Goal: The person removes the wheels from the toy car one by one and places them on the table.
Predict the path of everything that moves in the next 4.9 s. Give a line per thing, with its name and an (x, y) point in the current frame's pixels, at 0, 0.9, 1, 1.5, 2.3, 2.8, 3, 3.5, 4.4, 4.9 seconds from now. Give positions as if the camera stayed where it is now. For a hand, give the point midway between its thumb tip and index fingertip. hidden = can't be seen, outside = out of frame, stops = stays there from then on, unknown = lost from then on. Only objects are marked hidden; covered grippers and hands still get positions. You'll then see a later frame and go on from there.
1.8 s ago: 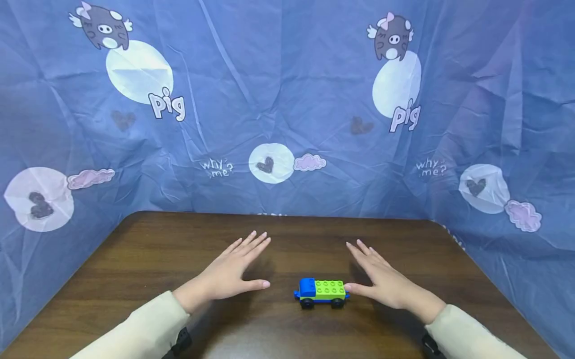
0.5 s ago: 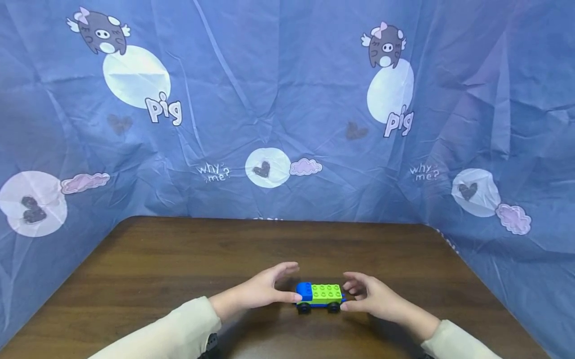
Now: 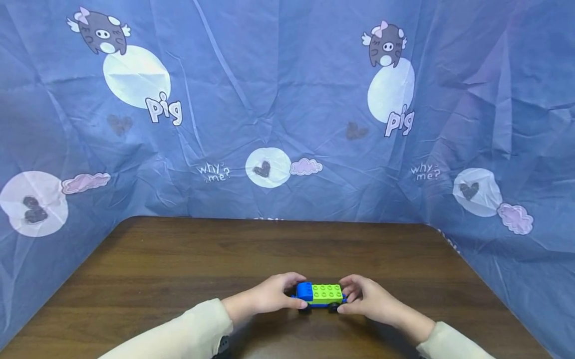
green and blue toy car: (320, 294) (321, 292) (319, 288) (315, 272) (302, 247) (297, 244) (294, 242) (289, 242) stops
black toy wheel: (333, 307) (334, 306) (332, 302) (330, 285) (321, 256) (314, 247) (309, 247) (305, 244) stops
black toy wheel: (305, 308) (305, 306) (303, 303) (300, 288) (289, 263) (283, 261) (281, 261) (278, 262) (278, 266) (278, 267)
left hand: (304, 286) (306, 286) (305, 282) (303, 267) (294, 244) (297, 239) (295, 239) (290, 240) stops
right hand: (333, 291) (331, 289) (330, 285) (326, 267) (317, 240) (308, 234) (305, 232) (299, 228) (297, 249) (294, 250)

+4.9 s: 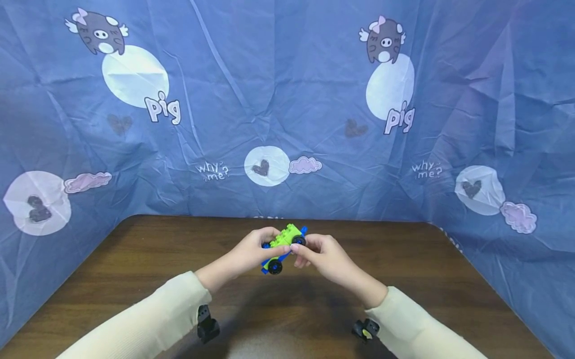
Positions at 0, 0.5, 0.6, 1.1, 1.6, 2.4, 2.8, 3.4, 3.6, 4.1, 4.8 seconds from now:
green and blue toy car: (284, 243) (283, 244) (283, 244) (283, 241) (284, 240) (283, 240) (282, 240) (276, 245) (275, 246) (272, 249) (269, 252)
black toy wheel: (275, 266) (275, 266) (274, 265) (275, 263) (275, 262) (276, 261) (275, 261) (270, 266) (267, 266) (265, 269) (261, 273)
left hand: (286, 242) (284, 242) (284, 242) (284, 239) (284, 238) (285, 238) (283, 238) (279, 242) (277, 243) (275, 246) (271, 247)
right hand: (291, 249) (289, 245) (289, 245) (290, 242) (290, 242) (294, 237) (294, 234) (295, 231) (296, 231) (301, 229) (301, 229)

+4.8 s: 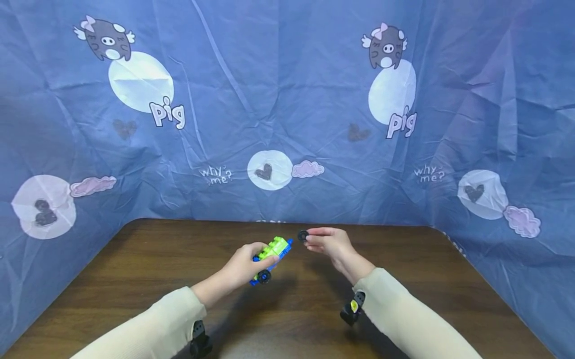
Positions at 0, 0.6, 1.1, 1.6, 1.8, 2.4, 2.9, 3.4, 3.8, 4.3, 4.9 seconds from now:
black toy wheel: (303, 235) (300, 240) (300, 246) stops
right hand: (304, 232) (301, 235) (301, 241) (300, 242) (300, 243) (300, 243) (303, 242) (307, 241) (306, 241) (301, 244) (292, 255)

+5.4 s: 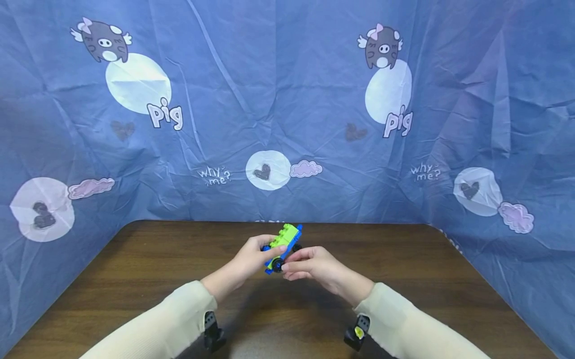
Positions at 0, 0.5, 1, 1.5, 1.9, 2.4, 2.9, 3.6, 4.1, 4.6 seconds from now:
black toy wheel: (278, 264) (281, 265) (279, 265) (278, 262) (279, 261) (280, 262) (279, 256) (292, 246) (301, 237) (307, 236)
right hand: (282, 262) (277, 268) (274, 270) (272, 268) (274, 267) (275, 269) (276, 260) (290, 243) (300, 233) (307, 233)

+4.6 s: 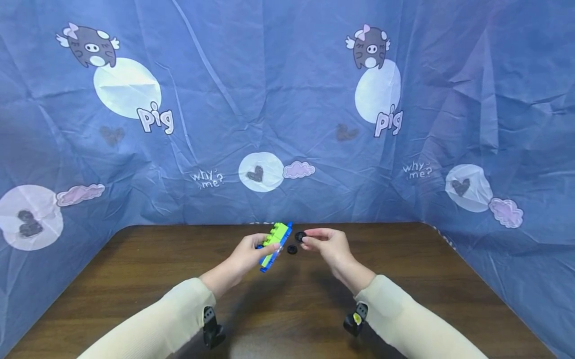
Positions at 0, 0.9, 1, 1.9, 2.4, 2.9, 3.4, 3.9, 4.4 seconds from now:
green and blue toy car: (275, 243) (276, 249) (276, 250) (278, 252) (279, 254) (284, 253) (286, 253) (286, 257) (286, 252)
black toy wheel: (301, 236) (307, 242) (306, 244) stops
left hand: (277, 239) (277, 245) (277, 245) (279, 247) (279, 249) (283, 249) (285, 250) (285, 254) (283, 248)
right hand: (300, 234) (308, 240) (307, 241) (308, 243) (309, 240) (306, 232) (296, 234) (291, 243) (293, 240)

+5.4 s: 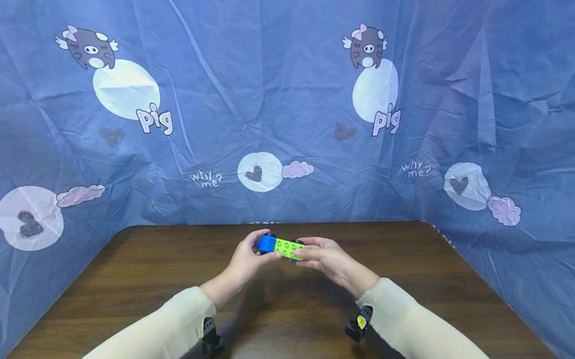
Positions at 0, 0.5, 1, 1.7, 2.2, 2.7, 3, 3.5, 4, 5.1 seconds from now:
green and blue toy car: (282, 248) (283, 249) (280, 254) (278, 254) (277, 255) (274, 258) (273, 260) (272, 261) (274, 260) (275, 253)
left hand: (274, 239) (271, 237) (272, 239) (272, 240) (277, 247) (278, 256) (278, 259) (276, 258) (279, 258) (278, 252)
right hand: (293, 244) (288, 250) (284, 253) (284, 252) (280, 252) (279, 260) (280, 262) (279, 261) (281, 260) (282, 251)

